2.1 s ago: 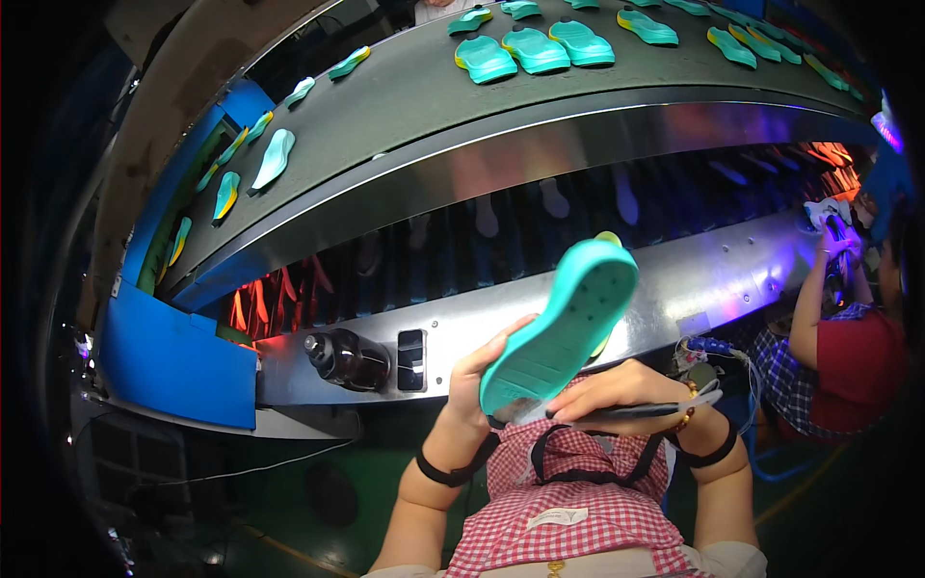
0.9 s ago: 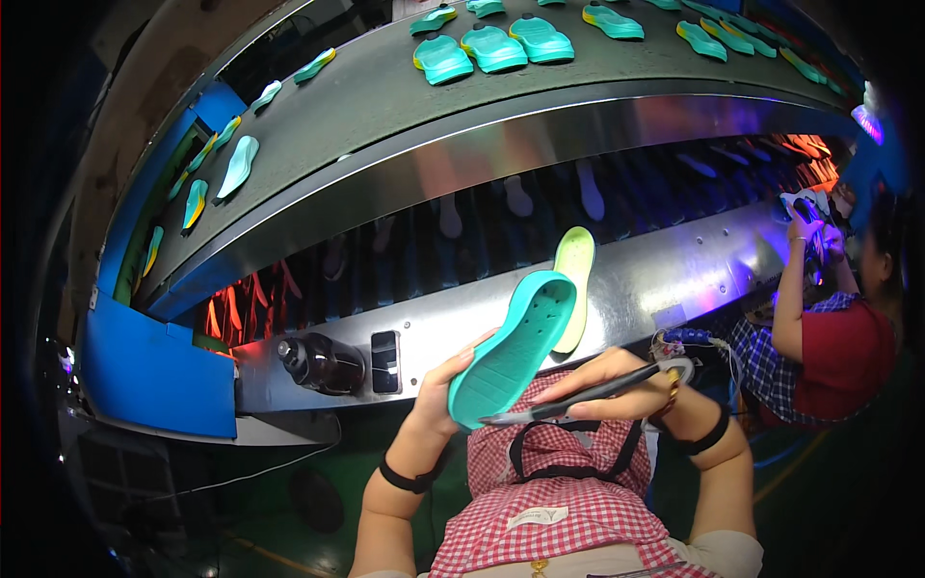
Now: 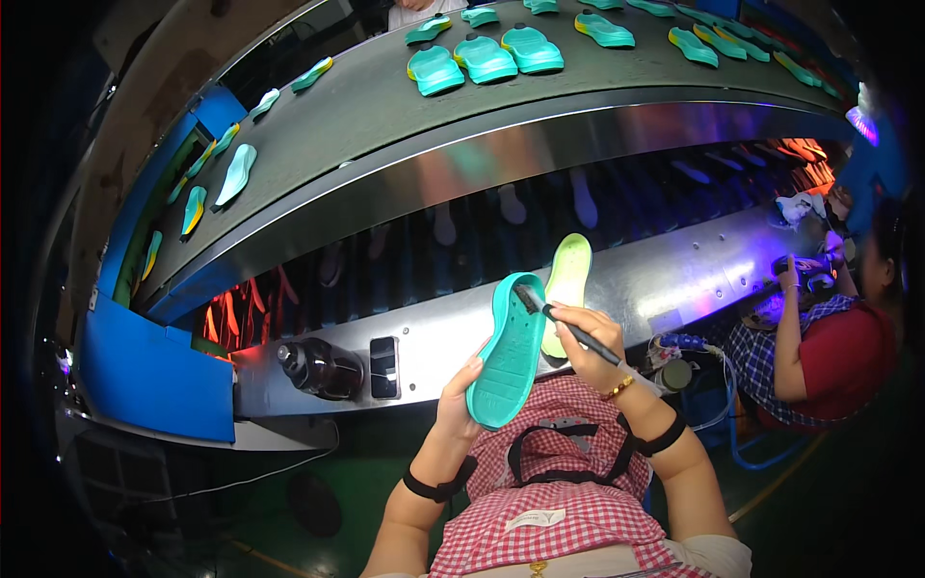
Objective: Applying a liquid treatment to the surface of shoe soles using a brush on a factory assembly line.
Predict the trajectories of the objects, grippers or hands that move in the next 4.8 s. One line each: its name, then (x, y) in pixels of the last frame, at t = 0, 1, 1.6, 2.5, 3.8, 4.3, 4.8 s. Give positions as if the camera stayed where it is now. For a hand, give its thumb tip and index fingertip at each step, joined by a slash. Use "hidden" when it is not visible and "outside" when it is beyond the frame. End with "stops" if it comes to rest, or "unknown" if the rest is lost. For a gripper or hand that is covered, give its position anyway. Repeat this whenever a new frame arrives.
teal shoe sole with yellow edge: (509, 351) (267, 163) stops
teal shoe sole with yellow edge: (435, 69) (435, 69) (410, 87) (525, 371) (497, 373) (467, 358) (451, 347)
black-handled brush: (568, 325) (636, 359) (636, 354) (576, 339) (586, 393) (584, 423) (581, 397)
left hand: (479, 364)/(502, 336) (408, 101)/(363, 92) (448, 113)/(428, 111) (465, 354)/(529, 338) (436, 358)/(507, 335) (408, 359)/(479, 323) (382, 365)/(452, 316)
right hand: (558, 335)/(554, 322) (652, 360)/(642, 348) (639, 363)/(637, 343) (565, 345)/(558, 333) (567, 403)/(557, 391) (570, 429)/(559, 417) (575, 417)/(562, 401)

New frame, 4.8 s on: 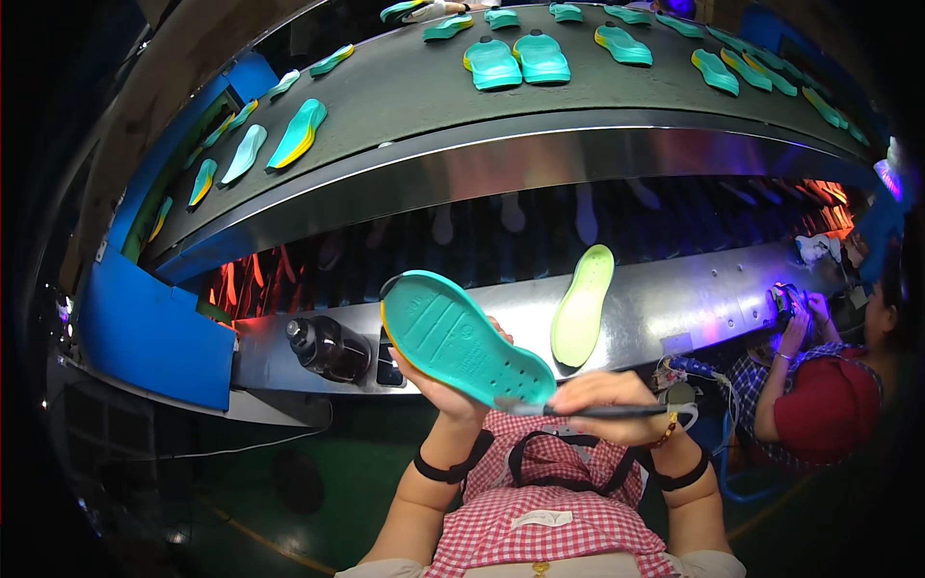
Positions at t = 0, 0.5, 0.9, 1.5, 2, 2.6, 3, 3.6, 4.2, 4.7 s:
teal shoe sole with yellow edge: (462, 344) (517, 317) (567, 359) (547, 381) (521, 369) (492, 359) (490, 354) (504, 325) (519, 301) (552, 312)
black-handled brush: (585, 410) (593, 417) (608, 417) (615, 419) (618, 424) (561, 423) (576, 438) (598, 385) (600, 386) (608, 417)
left hand: (388, 352)/(466, 312) (466, 356)/(518, 336) (511, 373)/(550, 367) (484, 380)/(524, 374) (411, 357)/(464, 351) (426, 344)/(495, 320) (413, 347)/(492, 308) (445, 346)/(506, 308) (464, 340)/(516, 304) (493, 331)/(547, 319)
right hand: (576, 430)/(566, 411) (578, 430)/(564, 413) (594, 441)/(578, 428) (612, 440)/(596, 434) (615, 439)/(605, 426) (555, 426)/(550, 417) (563, 439)/(555, 424) (593, 399)/(584, 383) (589, 407)/(578, 387) (592, 434)/(579, 418)

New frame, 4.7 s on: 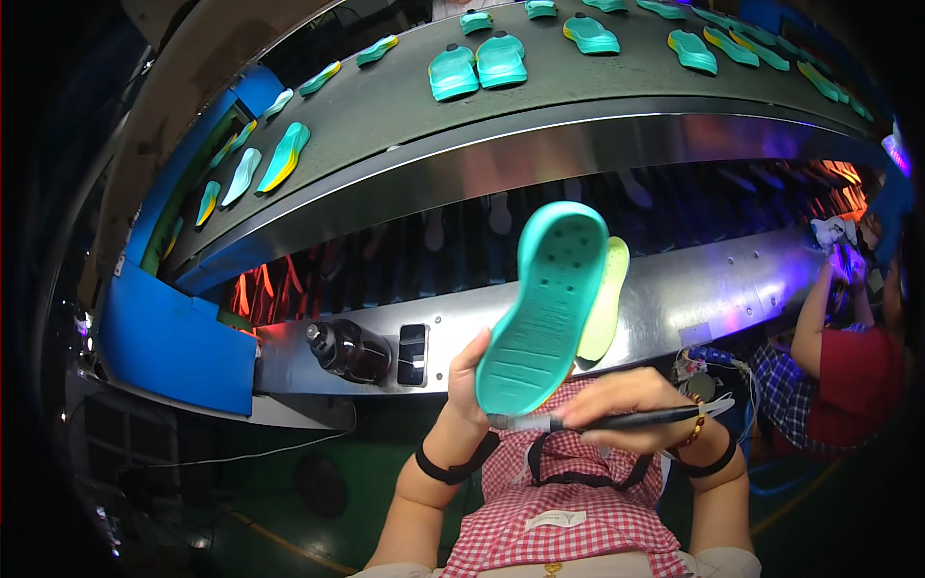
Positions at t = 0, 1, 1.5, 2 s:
teal shoe sole with yellow edge: (543, 311) (565, 367) (571, 336) (558, 332)
black-handled brush: (600, 420) (643, 388) (615, 365) (623, 311)
left hand: (485, 331)/(542, 317) (535, 362)/(558, 362) (528, 343)/(564, 332) (529, 340)/(557, 327)
right hand: (584, 438)/(568, 422) (640, 402)/(617, 393) (607, 377)/(593, 364) (610, 317)/(607, 302)

